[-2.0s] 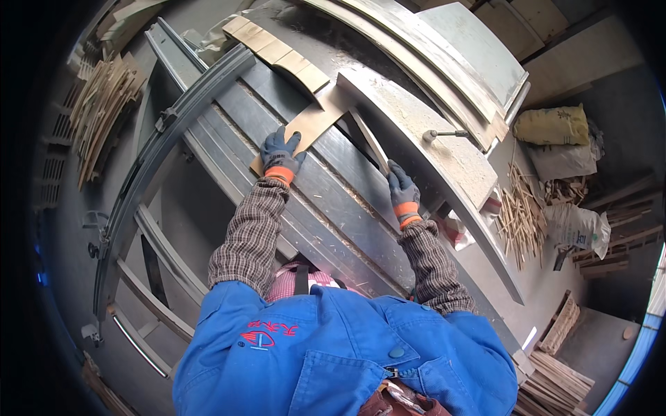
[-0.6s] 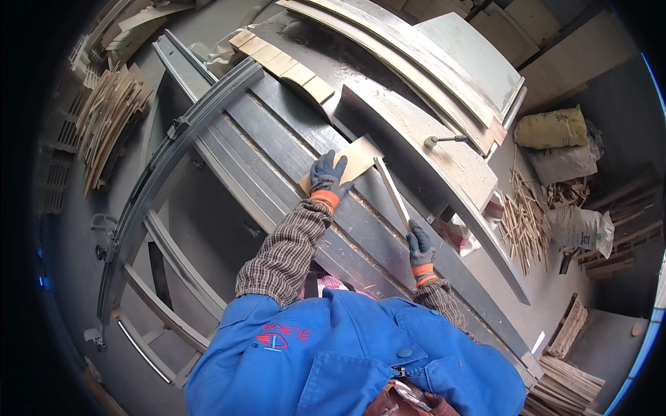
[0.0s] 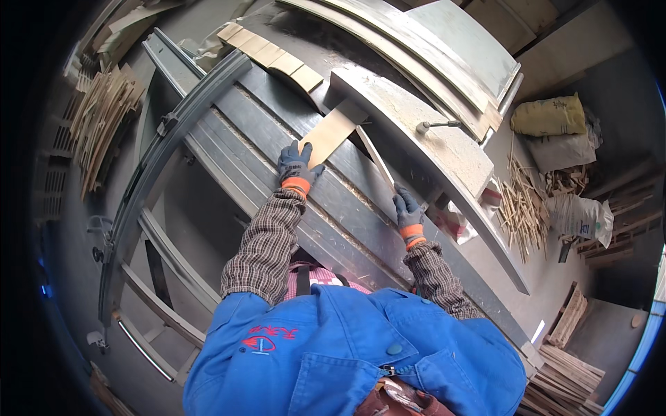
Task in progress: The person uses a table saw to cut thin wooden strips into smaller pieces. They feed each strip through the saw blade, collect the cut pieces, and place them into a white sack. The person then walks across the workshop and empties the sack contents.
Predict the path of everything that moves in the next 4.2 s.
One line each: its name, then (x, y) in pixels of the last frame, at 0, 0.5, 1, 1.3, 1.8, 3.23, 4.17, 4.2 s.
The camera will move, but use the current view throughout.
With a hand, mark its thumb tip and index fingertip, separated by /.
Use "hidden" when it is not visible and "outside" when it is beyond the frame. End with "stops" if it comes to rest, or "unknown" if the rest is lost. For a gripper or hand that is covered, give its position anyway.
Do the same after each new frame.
short light wooden board: (329, 133) (322, 126) (302, 114) (294, 117) (321, 163) (330, 117) (295, 129) (293, 138)
narrow wooden push stick: (377, 158) (370, 150) (352, 134) (339, 110) (384, 188) (372, 145) (363, 145) (364, 156)
left hand: (322, 169)/(307, 145) (314, 159)/(301, 139) (295, 144)/(284, 124) (292, 139)/(280, 120) (312, 184)/(301, 158) (323, 146)/(307, 128) (299, 147)/(279, 130) (299, 154)/(279, 137)
right hand: (396, 198)/(397, 187) (391, 187)/(392, 176) (376, 167)/(376, 157) (357, 144)/(358, 135) (395, 231)/(400, 217) (393, 182)/(393, 172) (377, 184)/(383, 170) (381, 197)/(387, 182)

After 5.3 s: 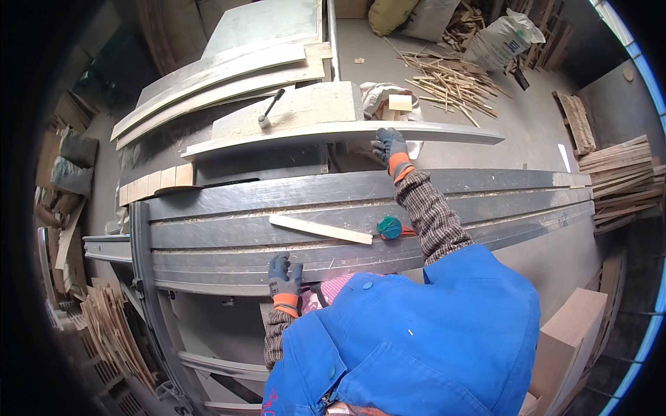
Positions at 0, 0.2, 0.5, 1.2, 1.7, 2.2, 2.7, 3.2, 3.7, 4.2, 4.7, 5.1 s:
long dark-streaked wooden plank: (208, 81) (208, 81) (208, 81) (208, 81) (208, 81) (185, 88) (186, 86) (180, 82) (194, 128) (241, 166) (206, 196) (231, 320)
left hand: (298, 266)/(288, 256) (295, 271)/(285, 262) (296, 270)/(290, 264) (277, 270)/(278, 276) (277, 268)/(276, 273) (280, 274)/(282, 278) (278, 273)/(280, 278) (278, 273)/(279, 277) (272, 255)/(273, 255) (277, 193)/(276, 192) (230, 252)/(187, 221) (246, 334)/(223, 296)
right hand: (380, 129)/(380, 128) (352, 176)/(353, 168) (343, 194)/(340, 187) (325, 87)/(328, 79) (283, 68)/(290, 45) (280, 78)/(281, 49) (279, 74)/(282, 51) (270, 63)/(275, 33) (324, 122)/(325, 143) (349, 228)/(344, 220) (352, 235)/(335, 194) (331, 263)/(291, 243)

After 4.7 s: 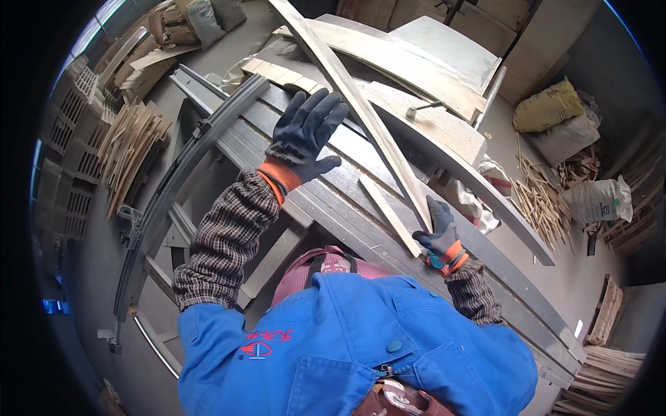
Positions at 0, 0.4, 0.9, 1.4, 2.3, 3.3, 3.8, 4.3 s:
narrow wooden push stick: (389, 215) (389, 215) (390, 213) (391, 213) (392, 141) (412, 178) (380, 147) (378, 144)
long dark-streaked wooden plank: (359, 109) (268, 210) (279, 217) (284, 201) (285, 199) (285, 196) (280, 193) (278, 193)
left hand: (336, 159)/(345, 105) (262, 234)/(279, 190) (285, 242)/(271, 200) (301, 210)/(287, 177) (302, 198)/(292, 174) (302, 192)/(293, 171) (297, 188)/(288, 167) (297, 187)/(288, 167)
right hand: (415, 235)/(428, 197) (383, 241)/(372, 201) (373, 196)/(376, 165) (405, 242)/(417, 228) (408, 163)/(411, 152) (431, 200)/(429, 191) (398, 162)/(396, 154) (396, 158)/(394, 150)

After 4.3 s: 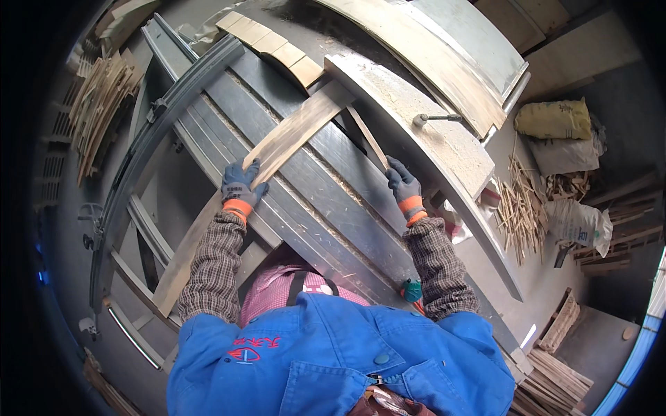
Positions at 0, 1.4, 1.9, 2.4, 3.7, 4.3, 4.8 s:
narrow wooden push stick: (368, 137) (351, 120) (342, 116) (381, 153) (367, 137) (352, 122) (334, 103)
long dark-streaked wooden plank: (246, 177) (231, 164) (224, 164) (242, 202) (253, 175) (237, 161) (226, 160)
left hand: (266, 187)/(257, 161) (253, 171)/(245, 146) (247, 167)/(237, 142) (271, 206)/(268, 178) (276, 176)/(264, 152) (262, 163)/(252, 139) (253, 154)/(243, 131)
right hand: (388, 171)/(387, 158) (369, 152)/(369, 141) (358, 143)/(359, 133) (396, 196)/(399, 182) (386, 171)/(387, 158) (370, 154)/(370, 142) (351, 131)/(353, 120)

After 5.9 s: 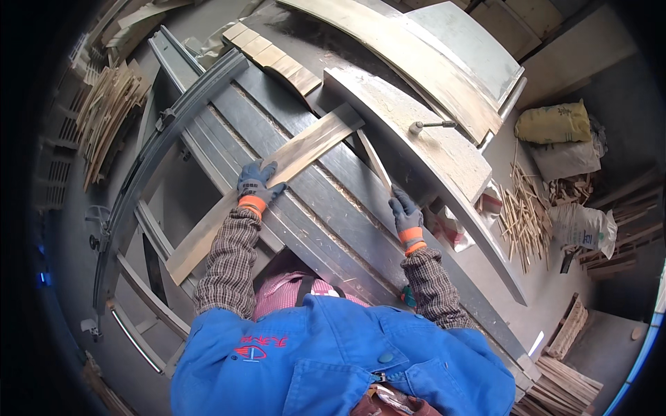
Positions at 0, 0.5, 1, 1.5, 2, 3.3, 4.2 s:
narrow wooden push stick: (376, 161) (369, 147) (361, 141) (352, 132) (333, 109) (366, 149) (343, 127)
long dark-streaked wooden plank: (260, 182) (262, 179) (254, 174) (246, 170) (236, 169) (267, 177) (247, 161)
left hand: (283, 186)/(274, 165) (285, 181)/(272, 162) (279, 174)/(266, 156) (272, 167)/(259, 147) (265, 159)/(254, 141) (294, 180)/(286, 158) (272, 158)/(265, 138)
right hand: (391, 200)/(394, 187) (387, 180)/(389, 167) (377, 173)/(379, 160) (368, 162)/(369, 151) (347, 138)/(350, 128) (386, 186)/(387, 173) (360, 157)/(362, 145)

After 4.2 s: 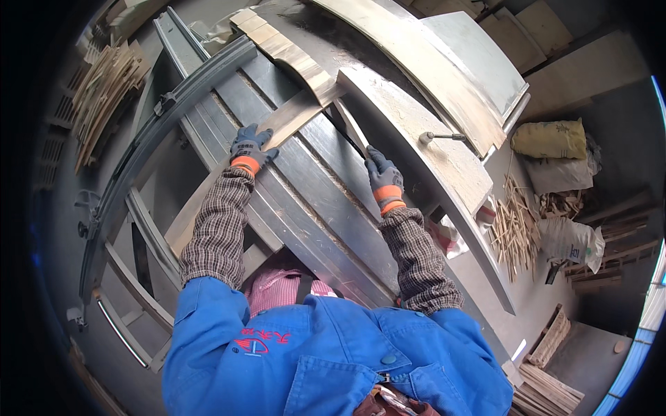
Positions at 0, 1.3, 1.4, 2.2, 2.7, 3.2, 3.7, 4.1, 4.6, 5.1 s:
narrow wooden push stick: (352, 128) (375, 151) (374, 151) (360, 122) (390, 201) (389, 185) (410, 194) (376, 184) (453, 269) (390, 183)
long dark-streaked wooden plank: (248, 154) (275, 164) (273, 164) (255, 166) (290, 178) (297, 169) (218, 177) (242, 185) (296, 164) (297, 165)
left hand: (274, 153)/(268, 131) (299, 171)/(292, 145) (299, 170)/(291, 144) (288, 164)/(282, 139) (325, 181)/(317, 145) (301, 190)/(291, 158) (203, 159)/(198, 153) (200, 180)/(208, 180) (293, 173)/(301, 184) (292, 192)/(285, 170)
right hand: (367, 160)/(369, 149) (390, 187)/(391, 174) (389, 186)/(391, 174) (373, 165)/(377, 151) (400, 244)/(404, 230) (400, 232)/(405, 218) (412, 243)/(418, 230) (397, 227)/(397, 212) (443, 307)/(450, 298) (401, 226)/(403, 214)

